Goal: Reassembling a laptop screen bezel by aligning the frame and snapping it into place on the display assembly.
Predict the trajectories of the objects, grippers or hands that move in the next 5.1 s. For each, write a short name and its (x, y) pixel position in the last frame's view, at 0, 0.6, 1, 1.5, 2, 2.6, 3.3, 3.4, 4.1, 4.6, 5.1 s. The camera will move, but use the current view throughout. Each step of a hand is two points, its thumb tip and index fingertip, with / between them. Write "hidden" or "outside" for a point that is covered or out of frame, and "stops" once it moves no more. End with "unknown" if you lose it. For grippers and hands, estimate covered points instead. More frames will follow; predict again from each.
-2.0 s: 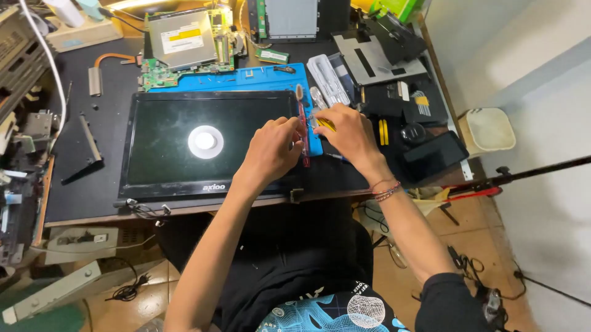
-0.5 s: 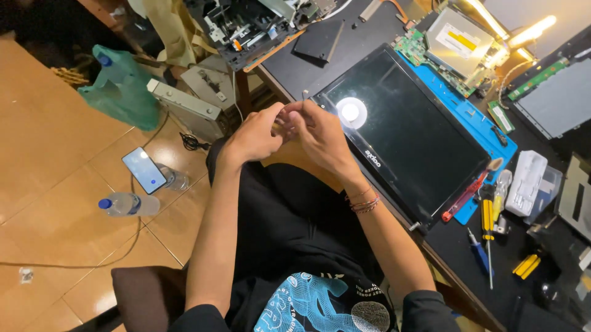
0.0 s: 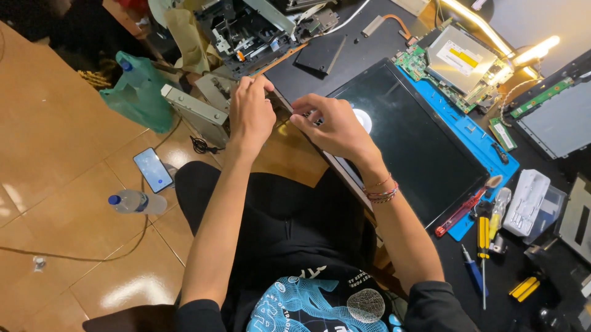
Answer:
clear plastic tool case: (534, 205) (534, 205) (534, 205) (534, 205) (534, 205) (534, 205) (545, 198) (545, 198) (547, 217) stops
silver and black laptop cover panel: (574, 221) (574, 221) (574, 221) (574, 221) (574, 221) (574, 221) (574, 221) (574, 221) (574, 221) (574, 221) outside
left hand: (263, 100)/(271, 91) (262, 110)/(258, 78) (411, 174)/(425, 146) (461, 261)/(472, 261) (469, 252)/(477, 257) (457, 207)/(472, 202) (507, 230)/(539, 216) (507, 229)/(543, 211) (562, 200)/(546, 192) (571, 200)/(553, 198) (590, 194)/(564, 195)
right hand: (295, 118)/(293, 106) (355, 156)/(358, 144) (429, 204)/(438, 191) (502, 306)/(504, 298) (496, 277)/(498, 274) (482, 235)/(485, 234) (538, 250)/(553, 245) (533, 249)/(551, 246) (528, 239)/(537, 240) (534, 236)/(537, 244) (538, 237)/(544, 243)

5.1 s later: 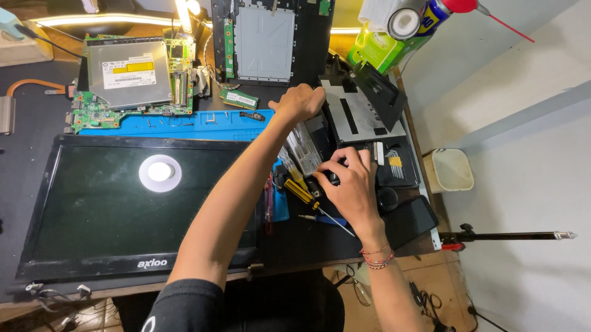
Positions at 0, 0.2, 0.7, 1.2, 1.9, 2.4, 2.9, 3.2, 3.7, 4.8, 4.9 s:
left hand: (319, 98)/(314, 106) (317, 95)/(312, 103) (318, 104)/(314, 106) (318, 100)/(310, 100) (331, 108)/(319, 110) (323, 111)/(316, 110) (310, 114)/(314, 116) (316, 118)/(319, 113) (319, 128)/(319, 119) (309, 110)/(309, 105) (305, 105)/(307, 102)
right hand: (316, 172)/(322, 173) (316, 173)/(322, 173) (317, 174)/(321, 172) (332, 159)/(343, 154) (336, 162)/(347, 145) (335, 163)/(347, 144) (336, 165)/(346, 145) (335, 164)/(346, 145) (334, 165)/(344, 145) (336, 160)/(343, 144) (331, 160)/(340, 143)

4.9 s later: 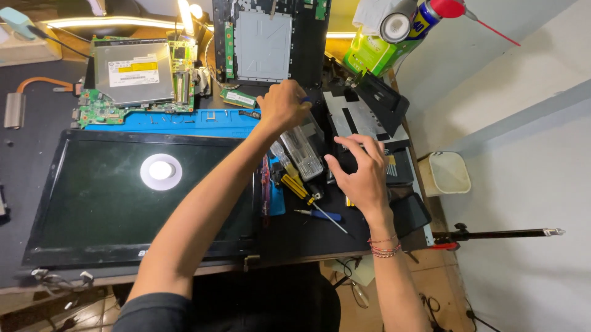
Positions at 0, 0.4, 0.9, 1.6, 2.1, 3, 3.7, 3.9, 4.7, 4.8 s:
black Axioo laptop display assembly: (146, 197) (146, 197) (142, 213) (146, 200) (136, 212) (124, 210) (132, 191) stops
blue plastic pry pick: (304, 100) (257, 175) (256, 233) (246, 236) (237, 227) (242, 217) (245, 213) (249, 217) (243, 230) (241, 230)
left hand: (302, 104)/(305, 101) (259, 182)/(251, 169) (256, 273)/(246, 253) (253, 268)/(246, 262) (242, 275)/(234, 272) (220, 274)/(207, 278) (238, 257)/(219, 241) (242, 263)/(218, 241) (208, 259)/(210, 240) (209, 257)/(212, 237)
right hand: (326, 155)/(335, 139) (259, 187)/(262, 171) (259, 235)/(261, 233) (248, 237)/(250, 237) (237, 226)/(241, 225) (245, 210)/(254, 219) (251, 205)/(254, 215) (250, 207)/(253, 216) (241, 221)/(246, 227) (240, 222)/(245, 228)

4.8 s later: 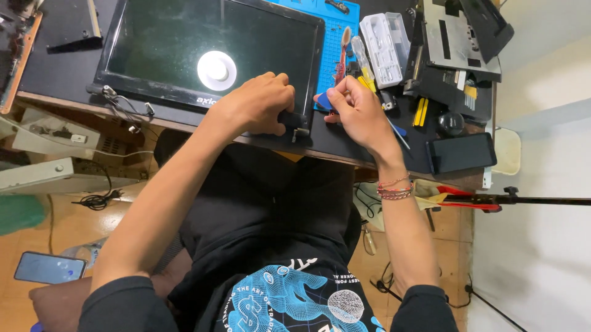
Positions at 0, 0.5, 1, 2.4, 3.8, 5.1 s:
blue plastic pry pick: (324, 100) (324, 105) (318, 108) (323, 105) (324, 107) (354, 108)
left hand: (277, 130)/(283, 112) (278, 129)/(284, 111) (279, 130)/(288, 109) (274, 127)/(280, 111) (273, 124)/(293, 105) (307, 89)/(311, 77)
right hand: (327, 88)/(327, 100) (326, 95)/(328, 105) (320, 100)/(325, 109) (326, 95)/(328, 104) (326, 98)/(329, 106) (362, 100)/(355, 109)

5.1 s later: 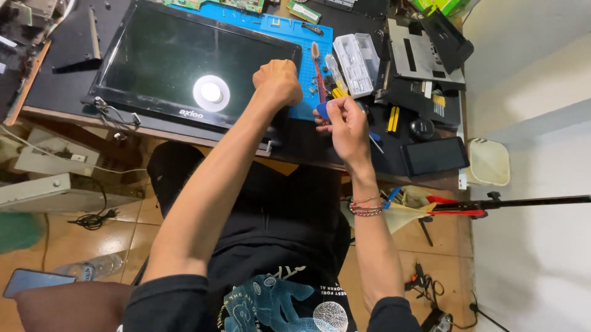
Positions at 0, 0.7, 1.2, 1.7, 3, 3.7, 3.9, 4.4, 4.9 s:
black Axioo laptop display assembly: (199, 69) (208, 69) (202, 73) (196, 74) (195, 74) (218, 66) (237, 59) (244, 61) (240, 55)
blue plastic pry pick: (323, 110) (305, 108) (297, 102) (295, 104) (314, 101) (308, 103) (294, 102) (302, 70) (295, 64)
left hand: (285, 98)/(289, 88) (294, 113)/(279, 98) (283, 121)/(275, 111) (282, 120)/(273, 107) (291, 101)/(290, 92) (290, 86)/(281, 78) (292, 73)/(273, 81) (296, 78)/(275, 70) (287, 67)/(281, 66)
right hand: (329, 102)/(324, 111) (307, 109)/(305, 107) (298, 99)/(302, 101) (297, 100)/(299, 101) (315, 101)/(316, 100) (314, 102)/(315, 100) (300, 102)/(298, 98) (307, 71)/(307, 69) (302, 66)/(301, 64)

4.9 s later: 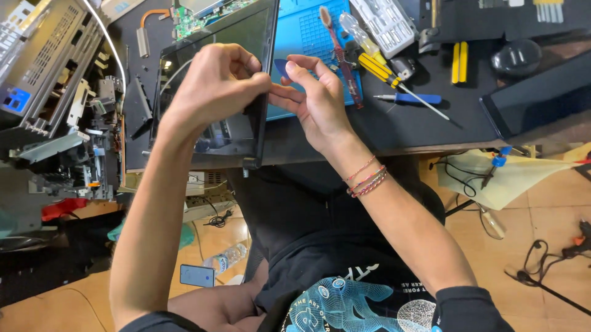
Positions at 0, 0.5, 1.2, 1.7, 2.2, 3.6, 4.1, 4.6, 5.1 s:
black Axioo laptop display assembly: (214, 92) (184, 86) (134, 72) (115, 41) (107, 35) (138, 34) (107, 61) outside (93, 32)
blue plastic pry pick: (282, 67) (244, 51) (192, 48) (172, 42) (164, 41) (208, 40) (224, 53) (236, 63) (286, 28)
left hand: (264, 82)/(259, 83) (213, 51)/(209, 64) (135, 52)/(139, 44) (149, 69)/(121, 83) (146, 72)/(113, 78) (170, 87)/(157, 73) (142, 119)/(141, 88) outside outside
right hand: (288, 67)/(290, 62) (251, 51)/(252, 43) (200, 47)/(198, 42) (182, 41)/(178, 32) (172, 40)/(171, 31) (218, 41)/(215, 31) (180, 45)/(170, 26) (236, 61)/(234, 58) (294, 20)/(283, 28)

